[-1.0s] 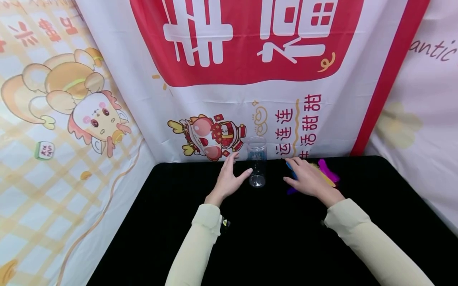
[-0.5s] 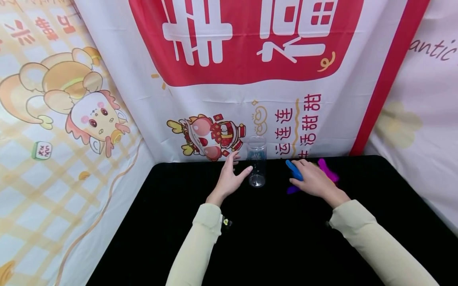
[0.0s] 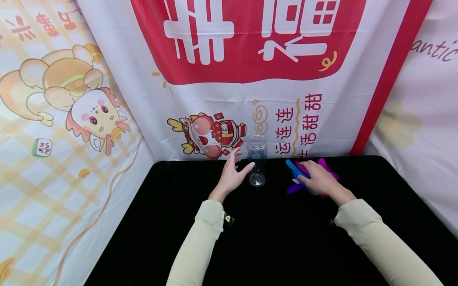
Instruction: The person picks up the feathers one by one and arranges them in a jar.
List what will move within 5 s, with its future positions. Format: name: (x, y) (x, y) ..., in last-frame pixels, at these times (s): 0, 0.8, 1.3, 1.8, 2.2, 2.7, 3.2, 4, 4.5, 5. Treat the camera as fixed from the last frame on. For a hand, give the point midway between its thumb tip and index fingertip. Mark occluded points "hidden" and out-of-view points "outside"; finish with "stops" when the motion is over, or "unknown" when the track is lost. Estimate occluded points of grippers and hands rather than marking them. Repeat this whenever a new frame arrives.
left hand: (243, 154) (245, 151) (246, 149) (249, 148) (249, 146) (251, 145) (252, 144) stops
right hand: (295, 170) (302, 169) (305, 170) (306, 171) (302, 172) (300, 173) (299, 174) (298, 175) stops

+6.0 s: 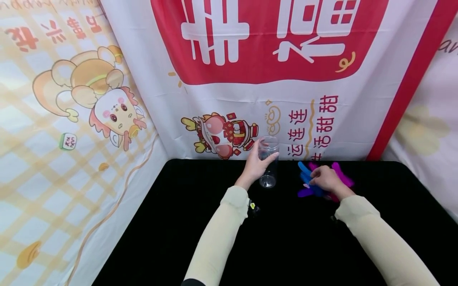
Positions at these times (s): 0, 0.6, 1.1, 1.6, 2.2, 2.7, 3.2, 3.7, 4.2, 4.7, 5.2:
light blue feather: (311, 184) (310, 184) (311, 182) (311, 180) (310, 179) (310, 176) (309, 175) (308, 171) (308, 166) (306, 163) (306, 161)
right hand: (307, 181) (306, 179) (306, 178) (306, 177) (306, 175) (307, 173) (306, 170) (306, 167) (305, 163) (303, 160) (303, 157)

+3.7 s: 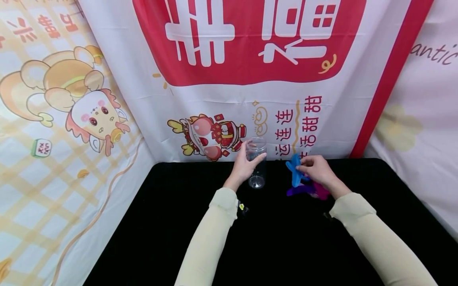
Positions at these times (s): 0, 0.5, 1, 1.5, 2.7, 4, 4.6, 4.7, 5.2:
light blue feather: (296, 170) (295, 165) (293, 163) (293, 160) (291, 155) (290, 150) (288, 144) (287, 144) (285, 141)
right hand: (293, 166) (292, 162) (290, 160) (290, 157) (289, 151) (287, 147) (286, 141) (285, 140) (283, 139)

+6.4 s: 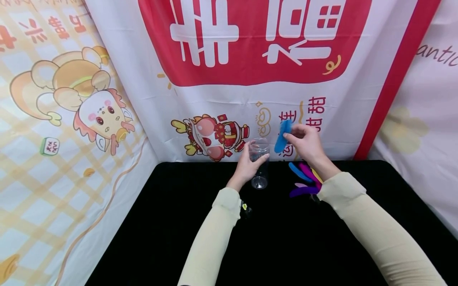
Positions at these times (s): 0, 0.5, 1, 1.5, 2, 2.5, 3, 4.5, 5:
light blue feather: (283, 137) (279, 134) (277, 132) (275, 129) (272, 127) (271, 127) (271, 129) (266, 137) (258, 175)
right hand: (280, 133) (277, 131) (275, 129) (272, 126) (269, 125) (267, 124) (266, 127) (263, 136) (262, 135)

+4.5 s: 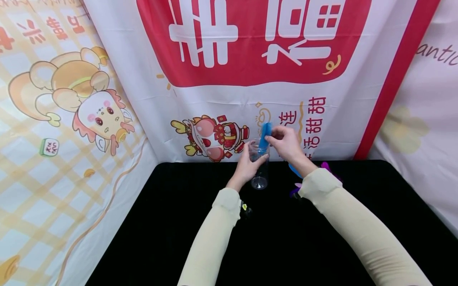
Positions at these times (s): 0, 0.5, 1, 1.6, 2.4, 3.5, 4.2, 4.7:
light blue feather: (265, 138) (256, 179) stops
right hand: (263, 136) (262, 135) (261, 137) (266, 138) (277, 145) (290, 161) (293, 169) (294, 177)

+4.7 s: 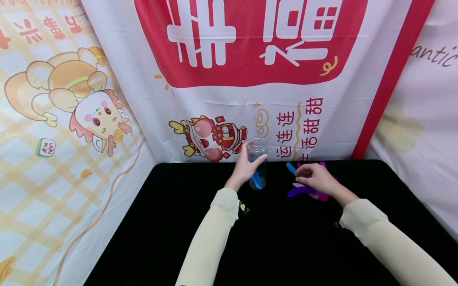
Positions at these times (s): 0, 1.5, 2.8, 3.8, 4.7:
dark purple feather: (301, 191) (298, 192) (301, 185) (301, 180) (305, 175)
right hand: (292, 177) (295, 190) (294, 186) (296, 179) (302, 169)

